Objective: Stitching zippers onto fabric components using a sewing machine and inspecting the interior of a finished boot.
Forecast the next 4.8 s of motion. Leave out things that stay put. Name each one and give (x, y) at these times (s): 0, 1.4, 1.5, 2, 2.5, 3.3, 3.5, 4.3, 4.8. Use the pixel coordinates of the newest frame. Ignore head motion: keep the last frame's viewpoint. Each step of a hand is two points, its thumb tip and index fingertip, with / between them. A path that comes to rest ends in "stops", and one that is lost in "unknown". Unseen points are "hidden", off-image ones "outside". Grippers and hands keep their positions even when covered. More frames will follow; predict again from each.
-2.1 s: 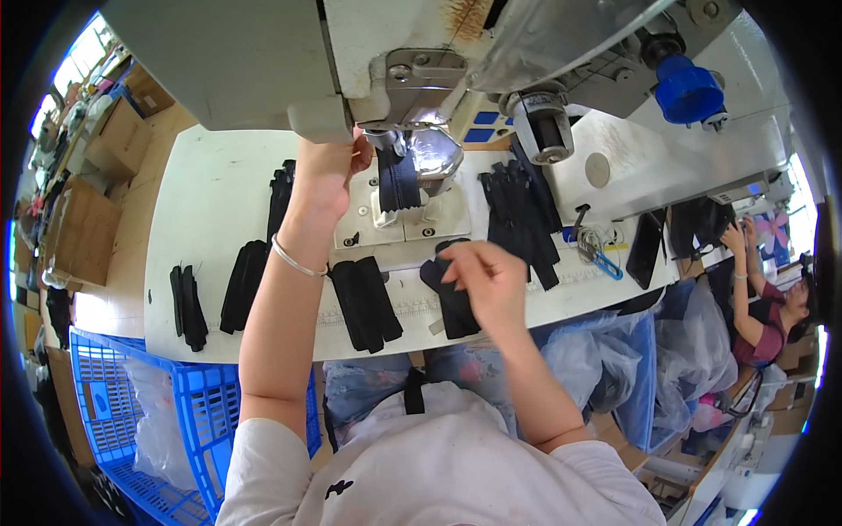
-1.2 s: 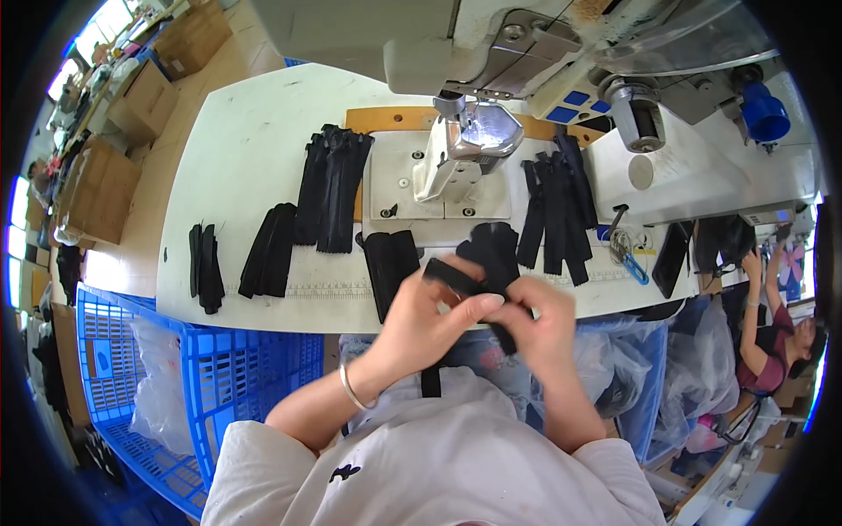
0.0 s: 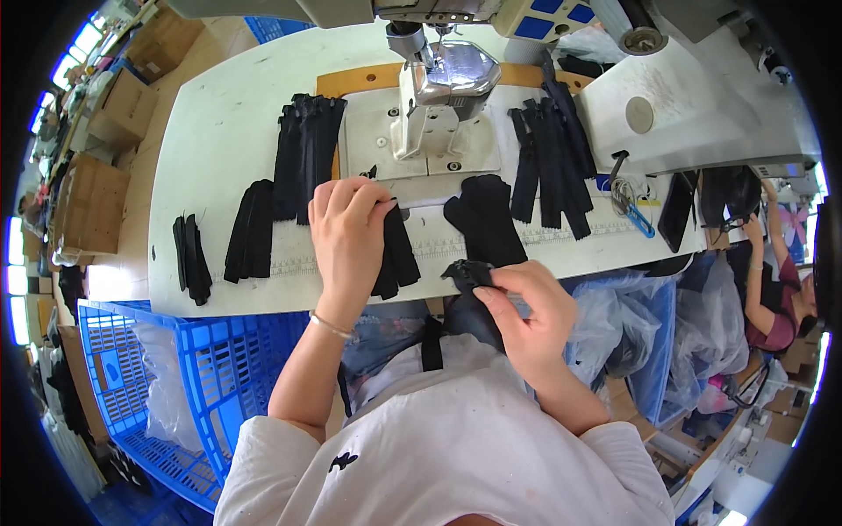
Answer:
black zipper: (474, 283) (461, 268) (455, 253) (443, 188) (443, 179) (427, 175) (426, 178) (427, 166) (420, 106)
black fabric strip: (372, 237) (452, 267) (447, 252) (429, 185) (429, 177) hidden hidden hidden hidden
left hand: (389, 208)/(382, 192) (442, 232)/(434, 213) (436, 207)/(428, 189) (410, 83)/(410, 82) (404, 76)/(402, 75) (419, 139)/(417, 154) (418, 139)/(415, 152) (409, 116)/(418, 133) (385, 49)/(384, 59)
right hand: (481, 289)/(486, 280) (460, 258)/(463, 255) (455, 237)/(459, 237) (433, 115)/(433, 135) (434, 101)/(433, 123) (437, 215)/(429, 211) (440, 216)/(432, 211) (439, 200)/(441, 217) (439, 116)/(437, 139)

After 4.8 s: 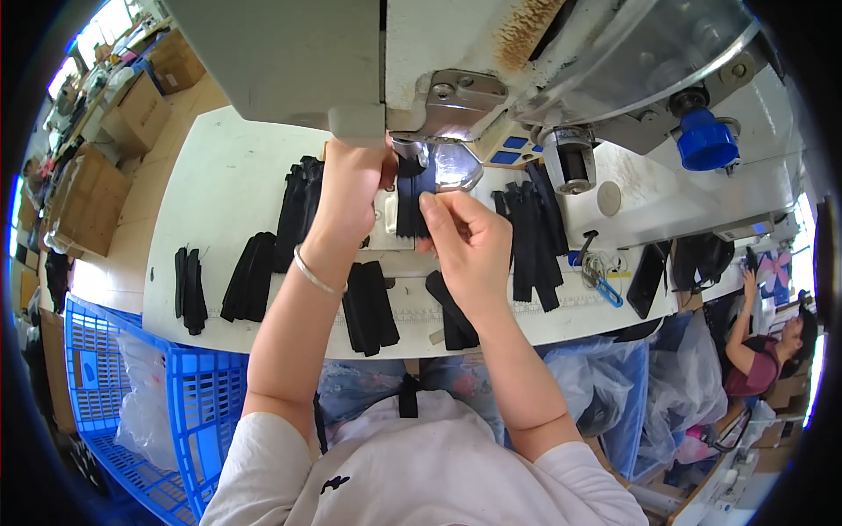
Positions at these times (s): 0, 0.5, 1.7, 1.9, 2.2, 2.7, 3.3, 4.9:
black zipper: (413, 191) (362, 168) (322, 220) stops
black zipper: hidden hidden (576, 255) (575, 279) (480, 301) (438, 368) (432, 363) (442, 343)
black fabric strip: hidden hidden hidden hidden hidden hidden (355, 305) (434, 343)
left hand: (389, 133)/(388, 143) (346, 130)/(341, 132) (531, 261)/(534, 230) (541, 273)/(549, 243) (486, 314)/(477, 303) (410, 337)/(405, 323) (362, 289)/(354, 270) (418, 306)/(412, 285)
right hand: (428, 205)/(425, 222) (512, 219)/(525, 201) (584, 220)/(595, 189) (587, 264)/(618, 221) (490, 316)/(495, 304) (442, 369)/(447, 356) (433, 357)/(437, 349) (436, 324)/(438, 321)

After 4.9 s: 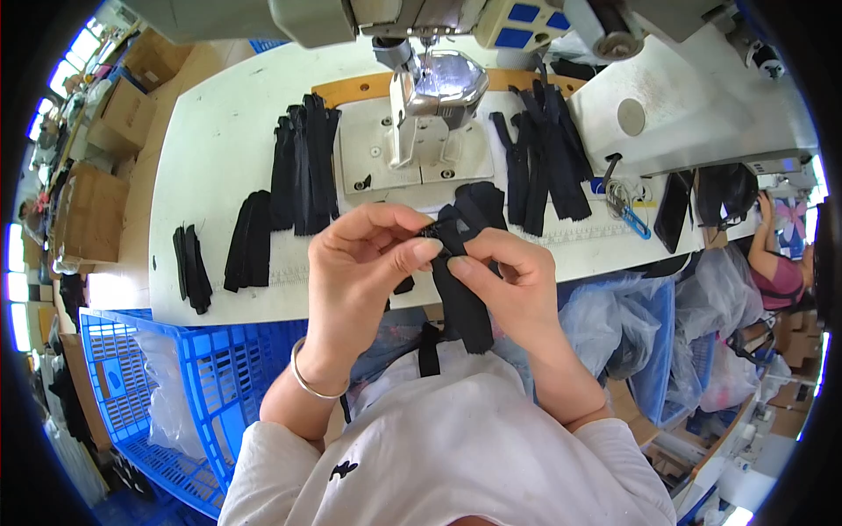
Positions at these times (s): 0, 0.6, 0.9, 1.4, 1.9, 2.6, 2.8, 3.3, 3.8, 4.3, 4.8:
black zipper: (460, 285) (426, 184) (426, 187) (419, 185) (417, 180) (421, 173) (418, 153) (390, 120) (317, 160) (292, 174) (270, 172)
black boot: (725, 195) (725, 195) (725, 195) (725, 195) (725, 195) (725, 195) (725, 195) (725, 192) (725, 191) (761, 249) (761, 323)
black fabric strip: (451, 285) (414, 187) (413, 190) hidden hidden hidden hidden hidden hidden hidden hidden
left hand: (429, 243)/(420, 220) (401, 89)/(402, 90) (393, 84)/(394, 84) (410, 113)/(403, 115) (405, 153)/(404, 160) (397, 128)/(405, 137) (396, 88)/(398, 108) (345, 72)/(351, 66) (297, 101)/(295, 110) (290, 143)/(286, 150) (274, 131)/(270, 138)
right hand: (452, 264)/(454, 260) (424, 129)/(419, 139) (422, 121)/(421, 131) (422, 158)/(426, 162) (428, 223)/(426, 219) (433, 198)/(435, 214) (431, 155)/(435, 176) (470, 196)/(463, 206) (731, 183)/(748, 183) (750, 265)/(762, 272) (728, 357)/(743, 359)

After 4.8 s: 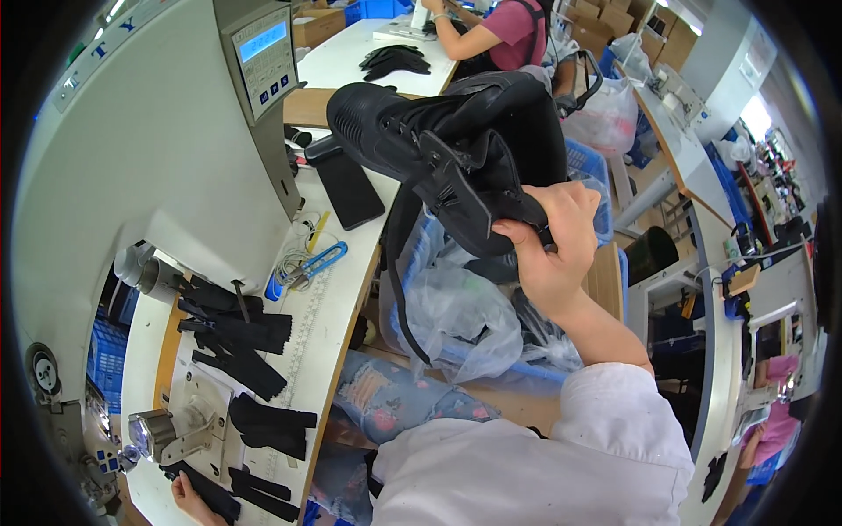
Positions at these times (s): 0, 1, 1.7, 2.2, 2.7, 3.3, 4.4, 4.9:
black boot: (454, 155) (418, 167) (390, 180) (376, 181) (381, 194) (392, 209) (362, 416) (355, 404)
left hand: (176, 471)/(181, 476) (179, 472)/(183, 476) (179, 471)/(185, 477) (179, 471)/(185, 477) (181, 472)/(185, 476) (178, 476)/(186, 480) (395, 403)/(388, 382) (400, 427)/(373, 396)
right hand: (495, 221)/(509, 194) (482, 236)/(498, 205) (472, 238)/(489, 205) (467, 241)/(482, 208) (468, 250)/(494, 220) (479, 251)/(493, 219) (453, 396)/(440, 356) (444, 408)/(425, 384)

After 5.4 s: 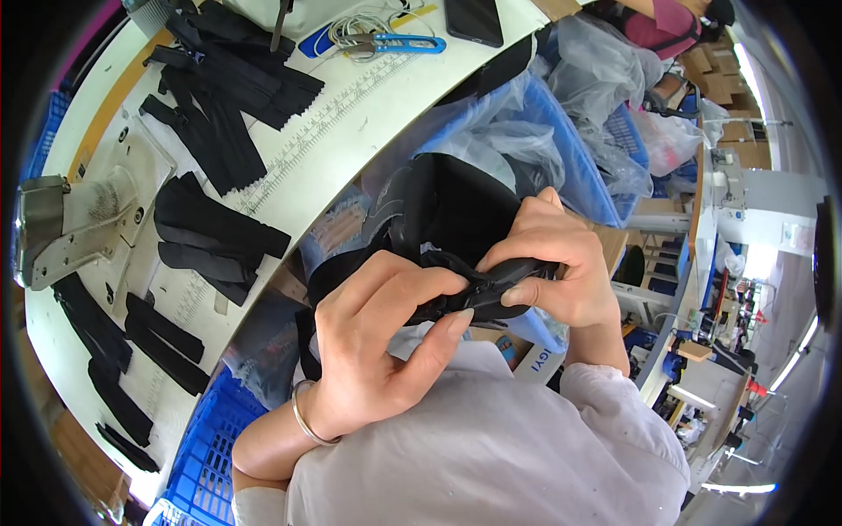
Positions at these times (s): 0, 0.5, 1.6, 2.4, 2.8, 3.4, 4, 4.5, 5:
black boot: (434, 243) (420, 245) (406, 245) (428, 249) (457, 250) (463, 249) (466, 265) (543, 214) outside
left hand: (452, 312)/(450, 283) (457, 318)/(458, 291) (476, 343)/(475, 317) (481, 344)/(468, 298) (453, 293)/(429, 264) (453, 290)/(438, 267) (456, 283)/(441, 266) (391, 279)/(391, 256) (369, 321)/(373, 311)
right hand: (492, 319)/(490, 267) (488, 304)/(479, 269) (485, 304)/(487, 286) (497, 310)/(491, 272) (503, 290)/(497, 243) (502, 299)/(493, 248) (503, 296)/(493, 246) (620, 237)/(625, 179) outside

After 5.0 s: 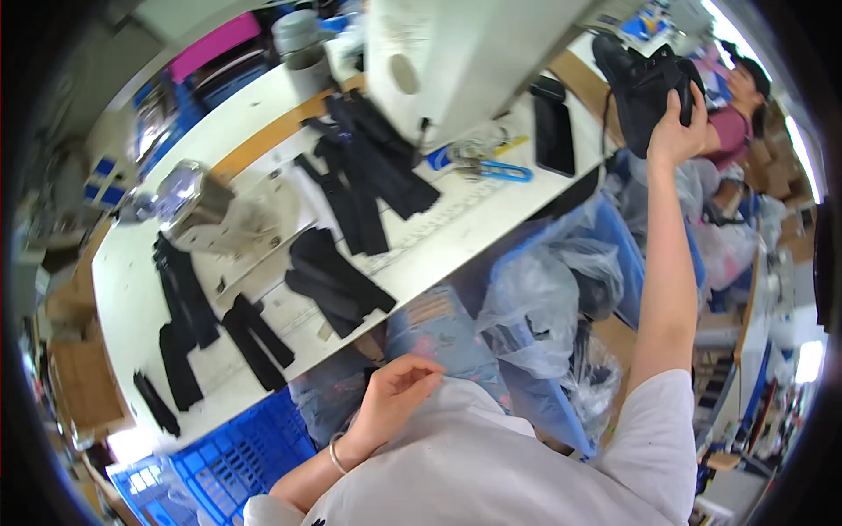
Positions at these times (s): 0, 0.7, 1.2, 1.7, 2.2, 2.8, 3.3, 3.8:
black zipper: hidden hidden hidden (333, 145) (416, 196) (371, 358) (353, 354) (253, 340)
black boot: (647, 95) (608, 86) stops
black fabric strip: hidden hidden hidden hidden hidden hidden (269, 349) (222, 321)
left hand: (433, 378)/(438, 371) (388, 353)/(387, 339) (349, 344)/(350, 334) (359, 199)/(358, 170) (382, 202)/(384, 183) (357, 332)/(337, 317) (257, 323)/(243, 321) (192, 306)/(197, 304)
right hand: (668, 92)/(689, 86) (357, 219)/(342, 185) (330, 141)/(333, 126) (321, 140)/(360, 150) (402, 213)/(418, 217) (384, 339)/(393, 333) (350, 328)/(349, 309) (251, 329)/(244, 318)

